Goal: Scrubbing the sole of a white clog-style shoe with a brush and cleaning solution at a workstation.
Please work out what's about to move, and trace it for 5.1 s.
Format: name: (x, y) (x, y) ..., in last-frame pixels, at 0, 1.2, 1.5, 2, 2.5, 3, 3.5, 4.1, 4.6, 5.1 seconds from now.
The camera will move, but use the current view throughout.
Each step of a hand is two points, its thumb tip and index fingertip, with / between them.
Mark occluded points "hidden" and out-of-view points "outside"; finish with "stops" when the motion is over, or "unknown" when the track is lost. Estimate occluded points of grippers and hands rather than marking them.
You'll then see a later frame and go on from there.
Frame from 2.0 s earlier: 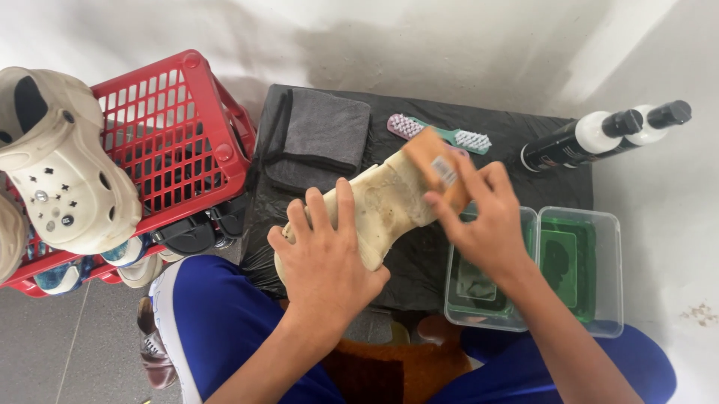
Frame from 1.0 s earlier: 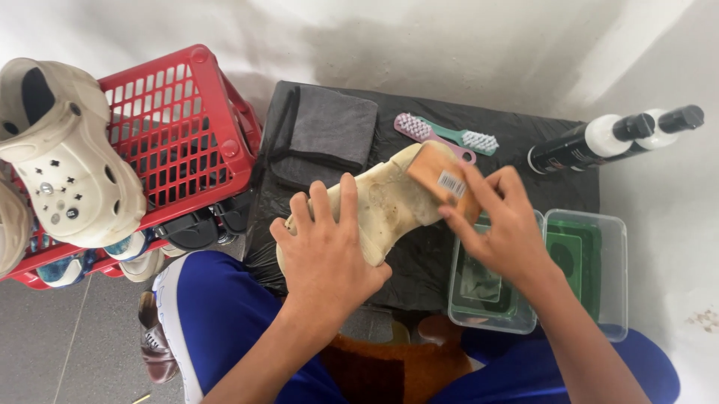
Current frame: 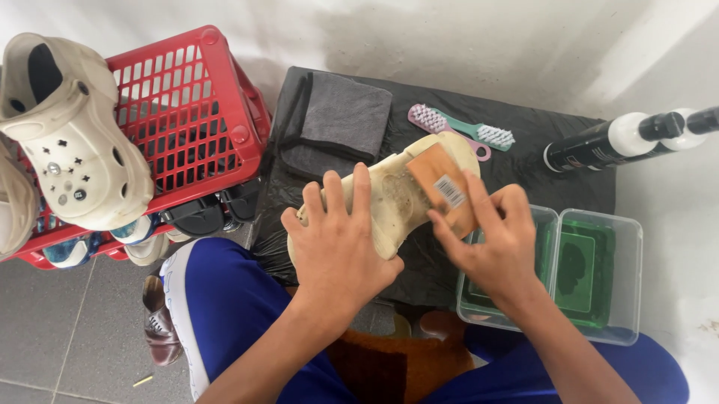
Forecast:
wooden scrub brush with barcode: (446, 190) (419, 207) (414, 203) (439, 178) (436, 185) (418, 193) (448, 173) (431, 191) (467, 158) (467, 163)
left hand: (390, 258)/(359, 168) (398, 250)/(359, 163) (397, 251)/(346, 170) (394, 254)/(354, 164) (384, 277)/(360, 154) (382, 272)/(356, 154) stops
right hand: (433, 211)/(469, 173) (408, 230)/(442, 191) (403, 225)/(437, 188) (425, 202)/(458, 162) (420, 209)/(457, 169) (412, 215)/(440, 179) (436, 197)/(464, 158) (423, 216)/(450, 174) (456, 182)/(482, 141) (455, 189)/(480, 148)

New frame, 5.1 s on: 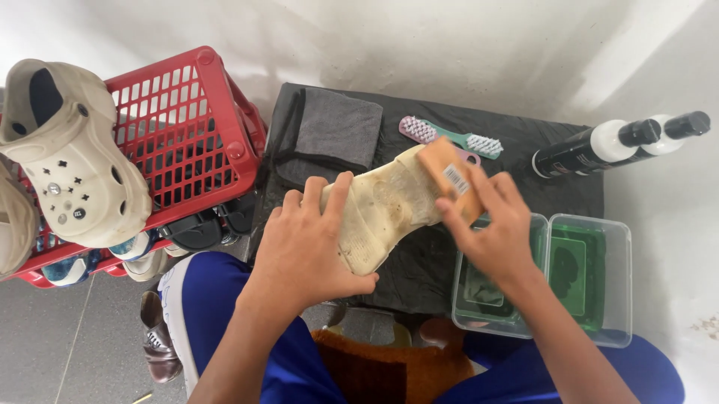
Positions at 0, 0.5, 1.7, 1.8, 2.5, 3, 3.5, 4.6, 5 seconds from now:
cream clog with dirty sole: (374, 210) (374, 205) (386, 203) (386, 203) (384, 203) (383, 202) (383, 203) (393, 203) (386, 202)
wooden scrub brush with barcode: (453, 178) (421, 198) (422, 204) (433, 195) (429, 192) (437, 186) (416, 204) (468, 173) (449, 183)
left hand: (373, 283)/(346, 178) (375, 281)/(345, 174) (386, 272)/(355, 172) (387, 272)/(354, 172) (383, 269)/(353, 170) (385, 269)/(353, 171) (387, 268)/(354, 169) (384, 267)/(363, 169) (379, 269)/(362, 170)
right hand: (442, 204)/(464, 164) (413, 223)/(439, 179) (412, 230)/(442, 191) (419, 219)/(453, 178) (416, 216)/(449, 177) (424, 211)/(457, 173) (406, 230)/(435, 190) (466, 196)/(480, 152) (447, 208)/(457, 161)

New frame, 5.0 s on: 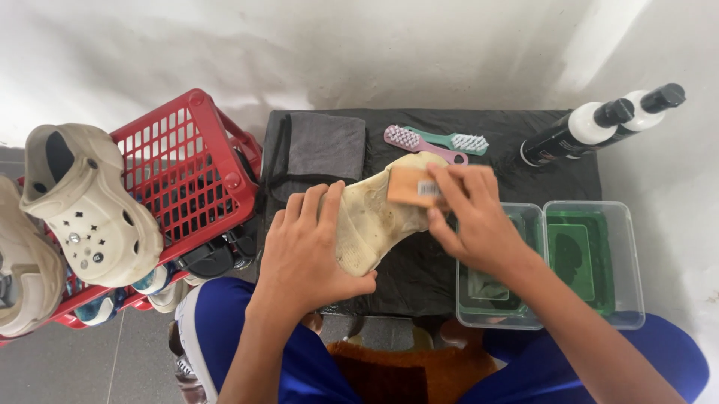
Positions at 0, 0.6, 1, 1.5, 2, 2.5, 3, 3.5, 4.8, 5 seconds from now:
cream clog with dirty sole: (368, 213) (367, 214) (369, 212) (364, 216) (364, 216) (365, 217) (370, 216) (372, 217) (386, 213) (394, 206)
wooden scrub brush with barcode: (427, 187) (425, 192) (420, 199) (430, 199) (435, 185) (424, 207) (444, 179) (432, 207) (611, 210) (620, 246)
left hand: (371, 278)/(341, 186) (369, 277)/(339, 185) (369, 276)/(339, 183) (367, 276)/(336, 187) (368, 279)/(337, 187) (367, 277)/(338, 188) (370, 278)/(342, 186) (376, 278)/(345, 187) (384, 274)/(352, 179) (396, 274)/(358, 172)
right hand: (429, 211)/(432, 166) (427, 212)/(432, 173) (418, 221)/(429, 178) (433, 215)/(437, 179) (432, 205)/(442, 170) (423, 227)/(431, 190) (440, 197)/(453, 163) (431, 225)/(441, 190) (608, 223)/(618, 207) (612, 255)/(631, 244)

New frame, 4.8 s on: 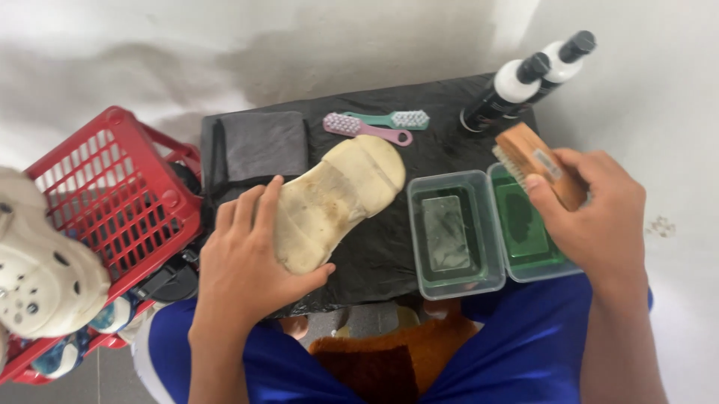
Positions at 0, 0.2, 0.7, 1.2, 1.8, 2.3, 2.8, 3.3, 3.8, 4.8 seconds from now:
cream clog with dirty sole: (320, 208) (328, 199) (327, 203) (310, 212) (299, 217) (304, 219) (305, 219) (303, 218) (303, 214) (303, 208)
wooden scrub brush with barcode: (539, 166) (559, 198) (543, 201) (363, 219) (342, 198) (342, 216) (372, 191) (350, 224) (372, 191) (368, 182)
left hand: (330, 270)/(278, 179) (342, 267)/(283, 171) (342, 270)/(281, 176) (328, 273)/(262, 175) (320, 277)/(255, 193) (325, 277)/(263, 195) (326, 279)/(263, 195) (324, 279)/(262, 196) (324, 273)/(259, 190) (324, 268)/(258, 187)
right hand: (538, 179)/(546, 161) (552, 209)/(569, 195) (537, 214)/(554, 202) (359, 241)/(370, 197) (341, 215)/(349, 174) (341, 234)/(350, 196) (366, 211)/(382, 166) (349, 243)/(358, 200) (369, 208)/(386, 167) (360, 208)/(380, 156)

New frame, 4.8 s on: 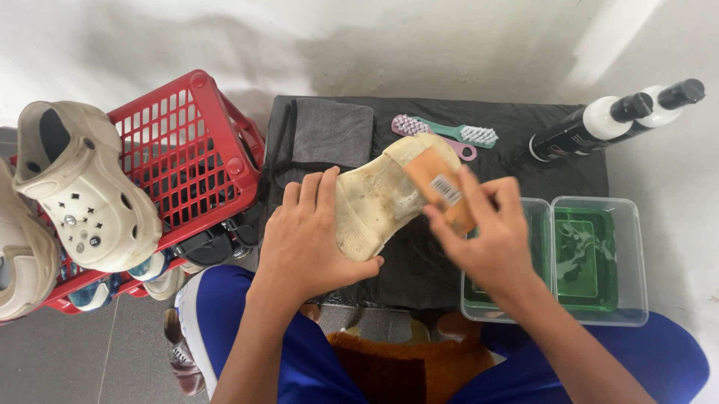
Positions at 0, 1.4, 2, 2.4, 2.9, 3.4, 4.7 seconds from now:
cream clog with dirty sole: (373, 201) (368, 203) (368, 206) (369, 208) (384, 214) (379, 214) (388, 216)
wooden scrub brush with barcode: (443, 189) (446, 184) (451, 177) (441, 184) (462, 176) (420, 216) (397, 224)
left hand: (380, 264)/(335, 171) (372, 268)/(336, 177) (371, 274)/(336, 181) (372, 274)/(339, 184) (378, 282)/(352, 188) (385, 276)/(346, 188) (393, 276)/(352, 185)
right hand: (428, 212)/(462, 166) (437, 206)/(466, 165) (436, 201)/(468, 159) (430, 206)/(458, 163) (449, 195)/(481, 157) (409, 241)/(430, 195) (390, 244)/(401, 206)

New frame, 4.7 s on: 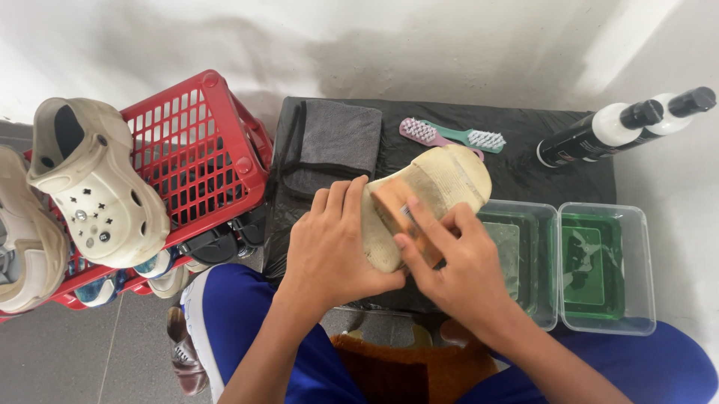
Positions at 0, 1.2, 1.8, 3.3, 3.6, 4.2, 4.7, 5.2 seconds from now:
wooden scrub brush with barcode: (408, 219) (431, 196) (413, 212) (432, 195) (423, 199) (435, 196) (417, 215) (418, 214)
left hand: (403, 271)/(364, 180) (370, 217)/(368, 190) (383, 243)/(374, 195) (383, 242)/(368, 191) (385, 241)/(367, 190) (385, 238)/(369, 190) stops
right hand: (401, 239)/(412, 202) (421, 215)/(434, 185) (404, 235)/(411, 202) (422, 216)/(435, 187) (413, 222)/(428, 192) (424, 217)/(439, 190) (411, 241)/(418, 207) (413, 237)/(417, 203)

